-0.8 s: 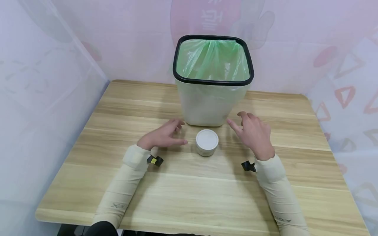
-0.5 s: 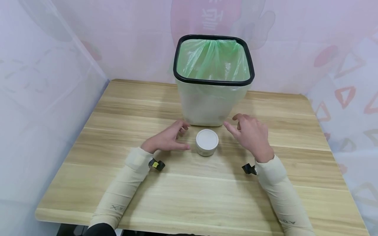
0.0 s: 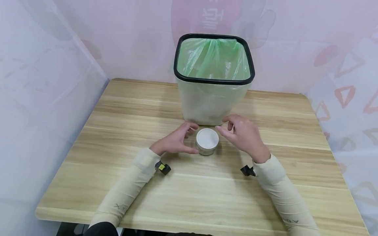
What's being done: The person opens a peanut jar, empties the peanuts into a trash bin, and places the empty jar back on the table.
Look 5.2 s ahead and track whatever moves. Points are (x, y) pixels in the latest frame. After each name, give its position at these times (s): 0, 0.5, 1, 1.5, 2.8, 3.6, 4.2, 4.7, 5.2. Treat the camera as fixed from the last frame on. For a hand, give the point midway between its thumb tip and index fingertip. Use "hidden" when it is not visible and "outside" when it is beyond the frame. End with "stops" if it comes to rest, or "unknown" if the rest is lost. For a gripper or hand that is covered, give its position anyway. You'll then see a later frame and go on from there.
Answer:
clear plastic peanut jar: (207, 148) (207, 148) (206, 146) (205, 145) (204, 146) (204, 141) (205, 134) (205, 129) (205, 127)
round white jar lid: (207, 138) (207, 138) (207, 139) (206, 139) (206, 140) (205, 135) (205, 128) (206, 122) (207, 119)
left hand: (193, 139) (198, 141) (201, 141) (203, 142) (203, 142) (202, 140) (203, 132) (204, 127) (204, 124)
right hand: (215, 126) (206, 133) (200, 137) (198, 139) (197, 141) (196, 136) (195, 129) (198, 124) (199, 121)

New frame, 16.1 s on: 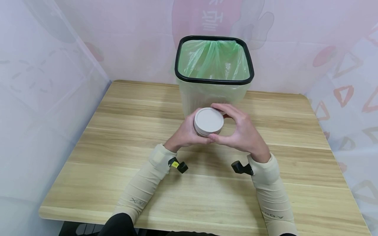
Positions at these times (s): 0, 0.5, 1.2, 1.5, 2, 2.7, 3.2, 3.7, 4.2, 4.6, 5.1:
clear plastic peanut jar: (207, 129) (207, 130) (208, 129) (207, 129) (208, 129) (206, 128) (202, 127) (196, 126) (191, 125) (189, 123) (185, 122)
round white jar lid: (209, 120) (210, 121) (210, 121) (210, 120) (211, 119) (213, 118) (216, 118) (223, 122) (223, 129) (221, 135) (218, 141)
left hand: (207, 125) (207, 124) (207, 124) (206, 125) (207, 124) (208, 123) (203, 128) (197, 129) (193, 126) (190, 125) (186, 124)
right hand: (206, 121) (205, 123) (204, 124) (202, 124) (204, 122) (206, 119) (211, 119) (218, 124) (218, 132) (216, 137) (213, 142)

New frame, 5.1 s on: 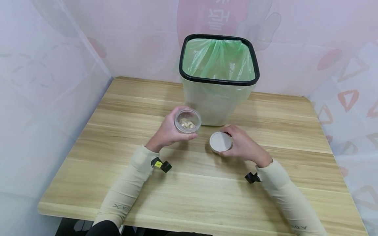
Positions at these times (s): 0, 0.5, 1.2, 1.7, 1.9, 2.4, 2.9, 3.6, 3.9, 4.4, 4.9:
clear plastic peanut jar: (188, 121) (186, 120) (182, 120) (177, 117) (175, 116) (174, 114) (169, 108) (163, 97) (161, 89) (159, 78) (156, 68)
left hand: (189, 123) (187, 122) (183, 121) (179, 119) (177, 118) (175, 115) (170, 109) (165, 97) (164, 90) (162, 80) (159, 69)
right hand: (215, 143) (213, 146) (212, 147) (212, 147) (212, 146) (212, 144) (224, 129) (256, 93) (258, 81) (259, 67) (256, 67)

